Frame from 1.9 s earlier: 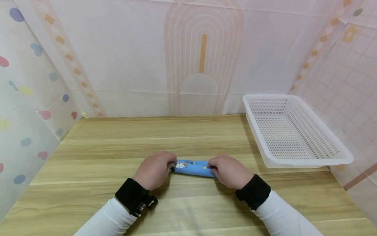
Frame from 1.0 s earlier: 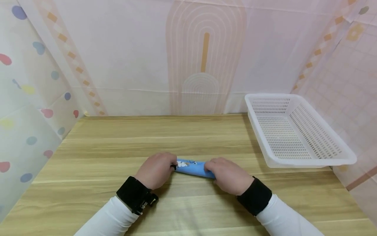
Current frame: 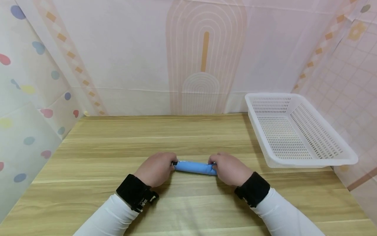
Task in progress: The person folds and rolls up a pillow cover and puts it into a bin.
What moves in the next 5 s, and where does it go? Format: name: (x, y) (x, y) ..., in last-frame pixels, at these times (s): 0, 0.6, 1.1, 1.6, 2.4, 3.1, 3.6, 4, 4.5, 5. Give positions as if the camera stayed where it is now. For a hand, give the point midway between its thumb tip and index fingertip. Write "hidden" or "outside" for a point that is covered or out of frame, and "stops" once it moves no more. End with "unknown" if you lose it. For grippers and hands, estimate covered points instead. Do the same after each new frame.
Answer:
blue patterned pillow cover: (194, 168) (194, 165) (193, 165) (193, 165) (190, 165) (183, 165) (182, 166) (183, 166) (184, 166) hidden
left hand: (167, 166) (167, 163) (167, 164) (166, 164) (167, 164) (167, 166) (168, 165) (162, 149) (157, 146) unknown
right hand: (202, 167) (203, 169) (204, 168) (205, 167) (193, 167) (182, 167) (181, 165) stops

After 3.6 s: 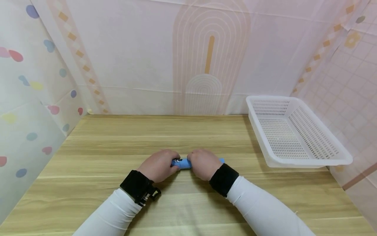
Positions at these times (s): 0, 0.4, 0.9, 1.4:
left hand: (172, 163) (166, 147) (161, 145) unknown

